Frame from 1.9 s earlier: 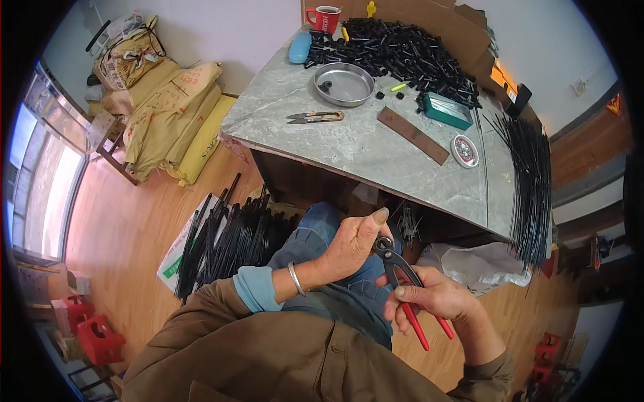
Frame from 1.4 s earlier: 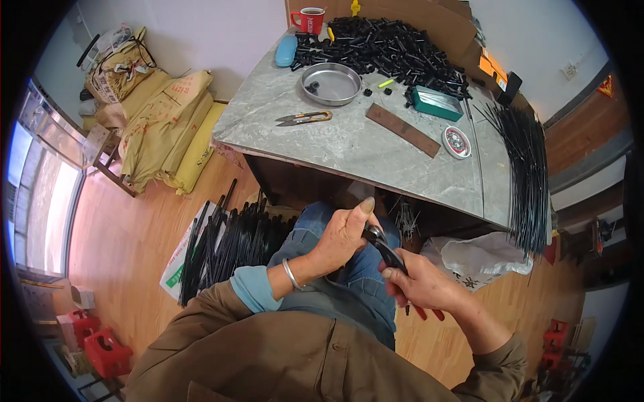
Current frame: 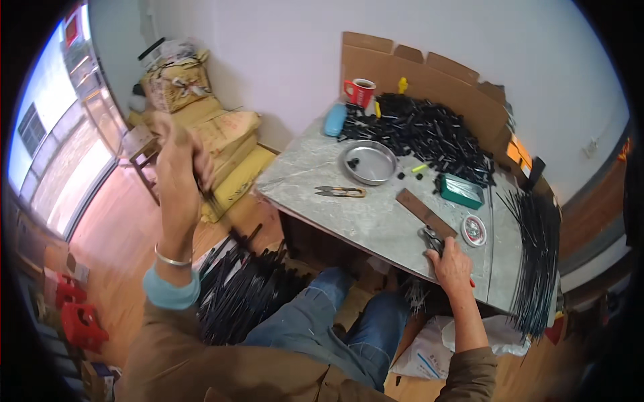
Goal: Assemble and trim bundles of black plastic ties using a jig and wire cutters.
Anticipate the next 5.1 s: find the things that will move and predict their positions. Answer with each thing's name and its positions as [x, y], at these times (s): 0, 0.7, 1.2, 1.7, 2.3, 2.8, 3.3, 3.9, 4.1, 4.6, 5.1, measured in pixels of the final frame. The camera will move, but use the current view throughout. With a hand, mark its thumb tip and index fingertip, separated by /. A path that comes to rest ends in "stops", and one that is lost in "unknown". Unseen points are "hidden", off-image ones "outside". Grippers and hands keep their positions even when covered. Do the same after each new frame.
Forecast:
assembled bundle of black ties: [219, 213] [251, 276] hidden hidden hidden hidden hidden hidden hidden hidden hidden
loose bunch of black ties: hidden [537, 237] [542, 229] [565, 177] [383, 193] [412, 151] [481, 97] [451, 184] [449, 177] [392, 168] [458, 164]
left hand: [179, 132]/[199, 153] [265, 268]/[257, 255] [287, 267]/[286, 258] [323, 286]/[320, 285] [416, 178]/[438, 183] [439, 134]/[432, 164] [517, 123]/[497, 113] [439, 138]/[452, 161] [446, 155]/[449, 163] [400, 121]/[406, 130] [464, 146]/[467, 149]
right hand: [430, 252]/[447, 248] [526, 243]/[542, 237] [537, 234]/[544, 239] [559, 192]/[564, 201] [426, 235]/[429, 208] [390, 258]/[384, 248] [433, 136]/[429, 139] [442, 204]/[427, 200] [464, 211]/[452, 210] [509, 205]/[504, 208] [474, 176]/[474, 176]

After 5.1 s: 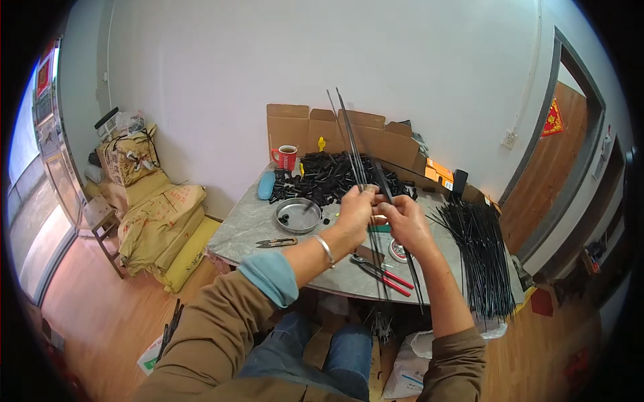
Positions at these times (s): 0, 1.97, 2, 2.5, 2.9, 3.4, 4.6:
loose bunch of black ties: [370, 201] [355, 232] [351, 235] [347, 264] [350, 263] [353, 267] [343, 264]
left hand: [371, 186]/[376, 187] [352, 261]/[361, 258] [349, 268]/[359, 265] [345, 289]/[353, 288] [350, 298]/[357, 290] [343, 304]/[361, 269] [357, 244]/[363, 241]
right hand: [385, 207]/[388, 207] [358, 255]/[360, 223] [349, 257]/[346, 227] [358, 243]/[361, 215] [357, 224]/[344, 220] [342, 253]/[337, 259] [348, 263]/[354, 267]

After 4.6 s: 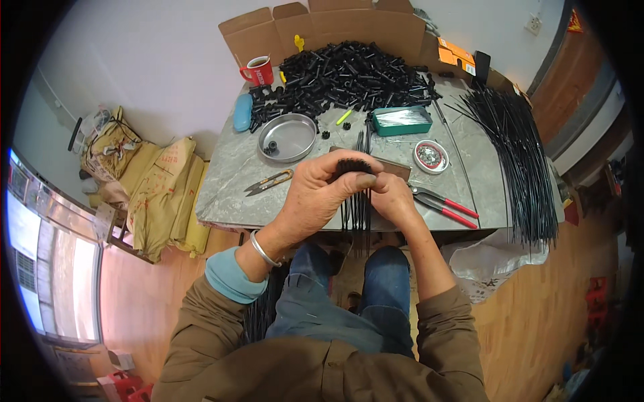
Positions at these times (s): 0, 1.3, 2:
loose bunch of black ties: [355, 196] [363, 186] [369, 178]
left hand: [368, 179]/[377, 171] [373, 192]/[384, 182] [382, 176]/[392, 171]
right hand: [364, 184]/[373, 187] [378, 123]/[382, 124] [414, 91]/[414, 90]

